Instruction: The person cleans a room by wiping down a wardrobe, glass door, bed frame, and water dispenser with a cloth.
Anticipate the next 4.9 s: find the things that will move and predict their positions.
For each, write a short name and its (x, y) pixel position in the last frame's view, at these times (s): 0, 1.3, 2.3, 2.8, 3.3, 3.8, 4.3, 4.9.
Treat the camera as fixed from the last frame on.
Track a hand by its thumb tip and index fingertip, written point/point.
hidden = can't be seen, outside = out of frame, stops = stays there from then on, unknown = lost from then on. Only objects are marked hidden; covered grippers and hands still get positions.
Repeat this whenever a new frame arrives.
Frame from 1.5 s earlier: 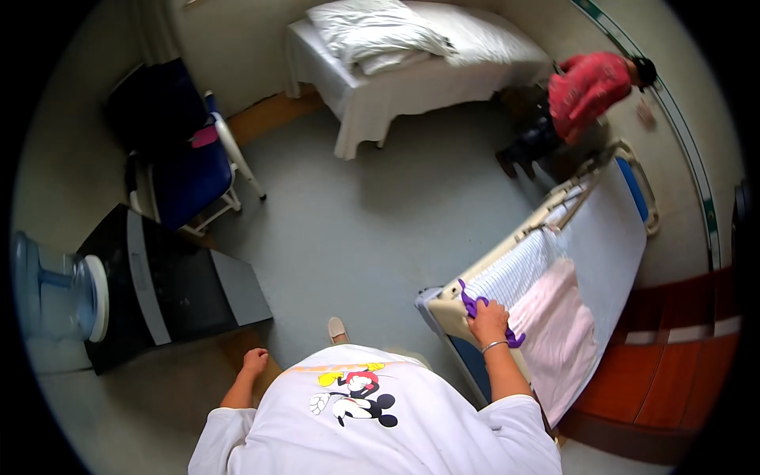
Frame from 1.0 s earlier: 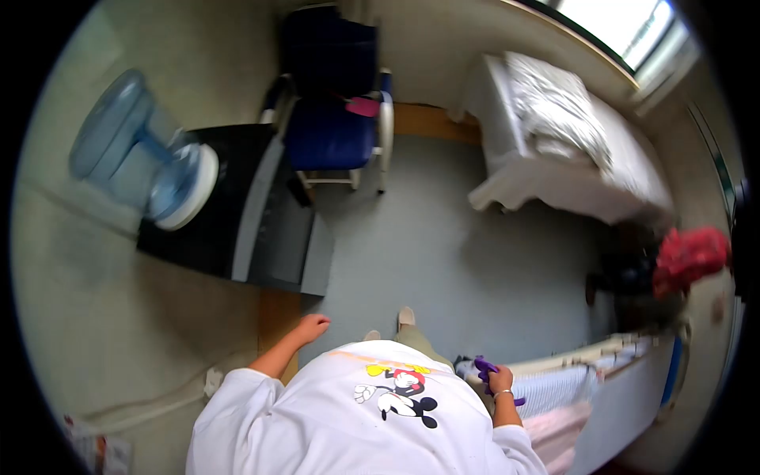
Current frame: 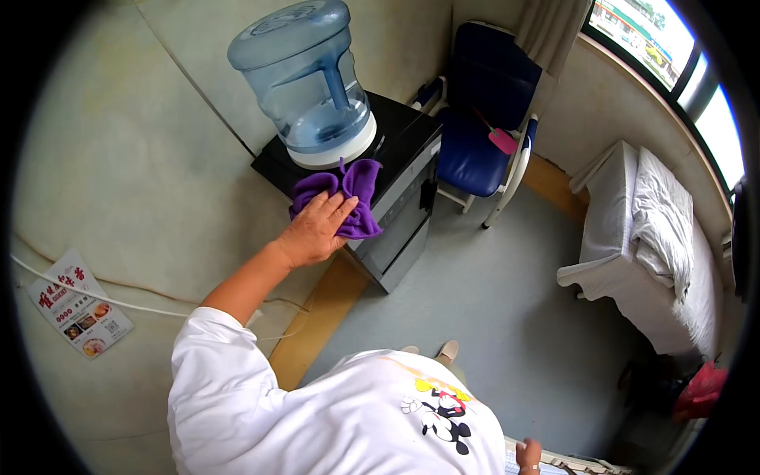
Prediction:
purple cloth: (344, 197) (408, 130) (275, 163) (298, 122) (296, 139) (294, 164) (374, 160) (412, 120)
left hand: (345, 231)/(356, 198) (416, 149)/(429, 127) (275, 159)/(275, 150) (296, 115)/(297, 110) (307, 99)/(308, 95) (296, 184)/(295, 182) (395, 170)/(403, 163) (445, 129)/(448, 124)
right hand: (517, 442)/(524, 438) (496, 469)/outside outside outside outside outside stops

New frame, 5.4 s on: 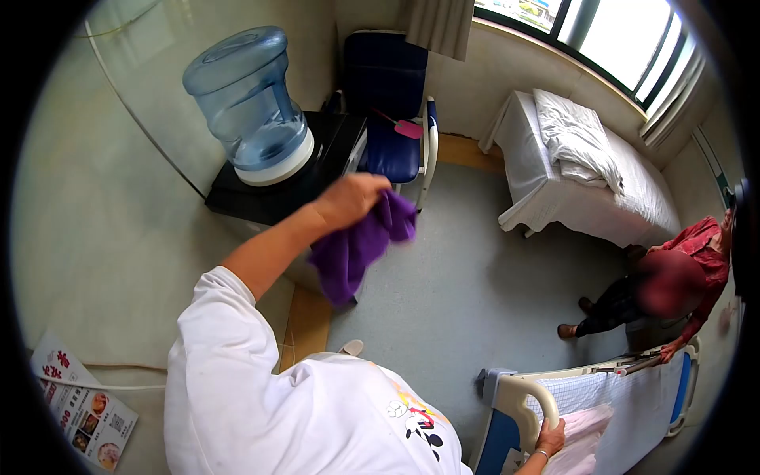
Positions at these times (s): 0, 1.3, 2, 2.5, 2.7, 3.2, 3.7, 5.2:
purple cloth: (360, 240) (331, 112) (425, 206) (498, 408) (539, 421) outside outside outside
left hand: (377, 193)/(385, 182) (352, 111)/(345, 112) (425, 203)/(425, 210) (511, 383)/(502, 388) (557, 404)/(552, 403) outside outside outside
right hand: (548, 421)/(560, 420) (549, 421)/(563, 419) (550, 421)/(560, 426) (484, 451)/(497, 446) outside outside outside outside

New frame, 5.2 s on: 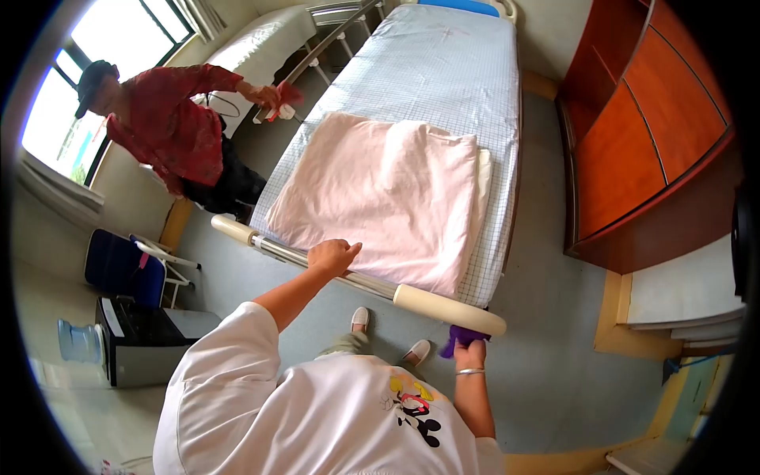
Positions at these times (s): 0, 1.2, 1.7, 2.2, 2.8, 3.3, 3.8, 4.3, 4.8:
purple cloth: (462, 340) (490, 325) (447, 336) (465, 312) (502, 331) (474, 328) (460, 331) (458, 331) (521, 337)
left hand: (360, 246)/(348, 260) (345, 246)/(341, 255) (343, 245)/(341, 252) (345, 243)/(341, 250) (340, 244)/(340, 247) (406, 439)/(403, 439) (405, 456)/(402, 451) outside/(418, 474) (457, 463)/(452, 460)
right hand: (484, 324)/(480, 320) (470, 344)/(473, 327) (436, 327)/(440, 285) (445, 292)/(445, 276) (490, 308)/(484, 312) (471, 317)/(474, 294) (444, 327)/(452, 301) (440, 327)/(450, 296) (517, 337)/(519, 324)

